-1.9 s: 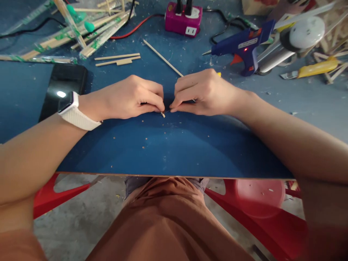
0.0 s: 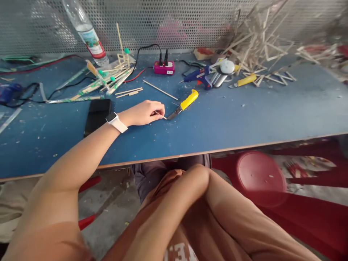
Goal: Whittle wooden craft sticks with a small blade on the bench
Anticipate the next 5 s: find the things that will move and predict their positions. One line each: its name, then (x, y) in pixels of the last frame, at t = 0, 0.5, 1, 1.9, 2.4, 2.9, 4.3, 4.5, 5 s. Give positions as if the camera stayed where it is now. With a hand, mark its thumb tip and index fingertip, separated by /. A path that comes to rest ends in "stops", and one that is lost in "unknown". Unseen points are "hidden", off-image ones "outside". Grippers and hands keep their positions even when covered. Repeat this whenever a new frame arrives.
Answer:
short wooden stick: (161, 115) (162, 114) (162, 115) (162, 114) (163, 116) (163, 116) (165, 119) (164, 119) (161, 105)
yellow utility knife: (185, 104) (185, 104) (185, 104) (196, 98) (193, 104) (217, 101) (181, 116) (182, 116) (190, 113)
left hand: (162, 116)/(160, 118) (162, 116)/(160, 117) (163, 117)/(161, 118) (166, 114)/(163, 118) (166, 115)/(165, 119) (165, 114)/(163, 120) (168, 118)/(166, 122) (166, 115)/(163, 120) (160, 98)/(161, 107)

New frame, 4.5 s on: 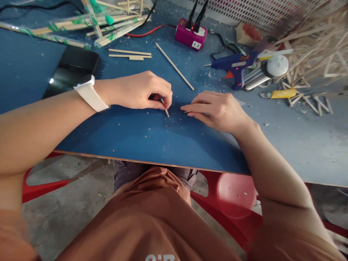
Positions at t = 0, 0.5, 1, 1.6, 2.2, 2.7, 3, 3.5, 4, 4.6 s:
short wooden stick: (165, 109) (167, 89) (166, 114) stops
yellow utility knife: (188, 112) (202, 114) (199, 109) hidden hidden hidden hidden hidden hidden hidden
left hand: (169, 105)/(163, 110) (168, 78)/(166, 92) (168, 107)/(165, 118) (168, 105)/(166, 118) (167, 105)/(166, 118) (167, 106)/(166, 118) (167, 107)/(166, 119) (167, 106)/(165, 118) (166, 105)/(163, 116) (166, 106)/(162, 117)
right hand: (188, 112)/(177, 109) (191, 118)/(188, 115) (188, 117)/(179, 115) (184, 111)/(178, 111) (183, 111)/(177, 111) (183, 112)/(174, 112) stops

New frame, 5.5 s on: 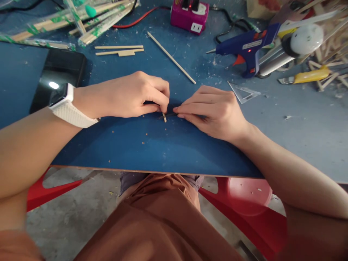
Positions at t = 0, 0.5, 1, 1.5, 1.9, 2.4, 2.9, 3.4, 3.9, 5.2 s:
yellow utility knife: (198, 115) (210, 109) (223, 101) (191, 111) (229, 97) (231, 99) (233, 101) (233, 101) (233, 99) (230, 95)
left hand: (165, 105)/(161, 118) (164, 104)/(162, 118) (163, 102)/(160, 116) (166, 108)/(163, 120) (166, 107)/(162, 120) (164, 107)/(163, 121) (169, 112)/(167, 120) (169, 110)/(165, 121) (170, 115)/(162, 120) (170, 118)/(161, 120)
right hand: (180, 112)/(169, 112) (177, 112)/(168, 112) (171, 116)/(163, 114) (190, 111)/(182, 111) (175, 114)/(168, 113) (176, 113)/(166, 114) (177, 112)/(167, 115) (178, 112)/(167, 114) (175, 112)/(168, 114) (177, 117)/(167, 119)

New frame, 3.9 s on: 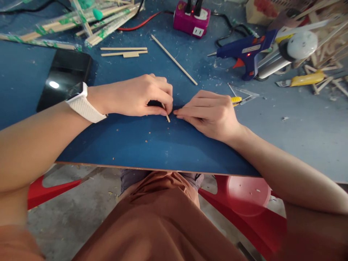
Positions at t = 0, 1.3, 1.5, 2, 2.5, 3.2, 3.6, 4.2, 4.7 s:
yellow utility knife: (233, 100) (231, 96) (230, 95) (230, 93) (209, 102) (186, 111) (186, 112) (196, 109) (234, 96)
left hand: (173, 114)/(164, 119) (172, 117)/(163, 119) (172, 118)/(164, 120) (173, 119)/(166, 119) (171, 115)/(167, 118) (170, 112)/(164, 118) (168, 114)/(166, 120) (167, 112)/(165, 119) (166, 111)/(165, 119)
right hand: (178, 112)/(170, 114) (179, 117)/(170, 118) (180, 117)/(168, 118) (175, 118)/(168, 114) (184, 115)/(175, 114) (179, 118)/(173, 107) (187, 113)/(179, 112) (196, 108)/(190, 111) (180, 114)/(173, 116)

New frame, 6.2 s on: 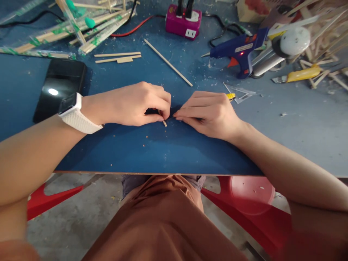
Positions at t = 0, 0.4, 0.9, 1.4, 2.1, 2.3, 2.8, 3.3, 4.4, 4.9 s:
right hand: (177, 115)/(171, 118) (173, 118)/(168, 121) (177, 118)/(170, 121) (176, 116)/(171, 119) (170, 119)/(168, 121) (172, 120)/(168, 121) (171, 118)/(169, 120) (182, 116)/(175, 119) stops

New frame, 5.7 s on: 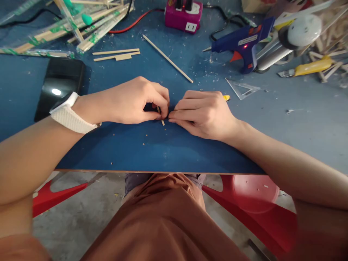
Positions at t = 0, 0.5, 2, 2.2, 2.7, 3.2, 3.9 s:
yellow utility knife: (225, 98) (227, 96) (186, 113) (186, 115) (236, 92) (229, 100) (196, 109)
right hand: (173, 118)/(169, 119) (175, 117)/(170, 117) (191, 114)/(175, 109) (188, 116)/(178, 115) (183, 116)/(173, 116) (177, 120)/(170, 120) (183, 116)/(172, 116)

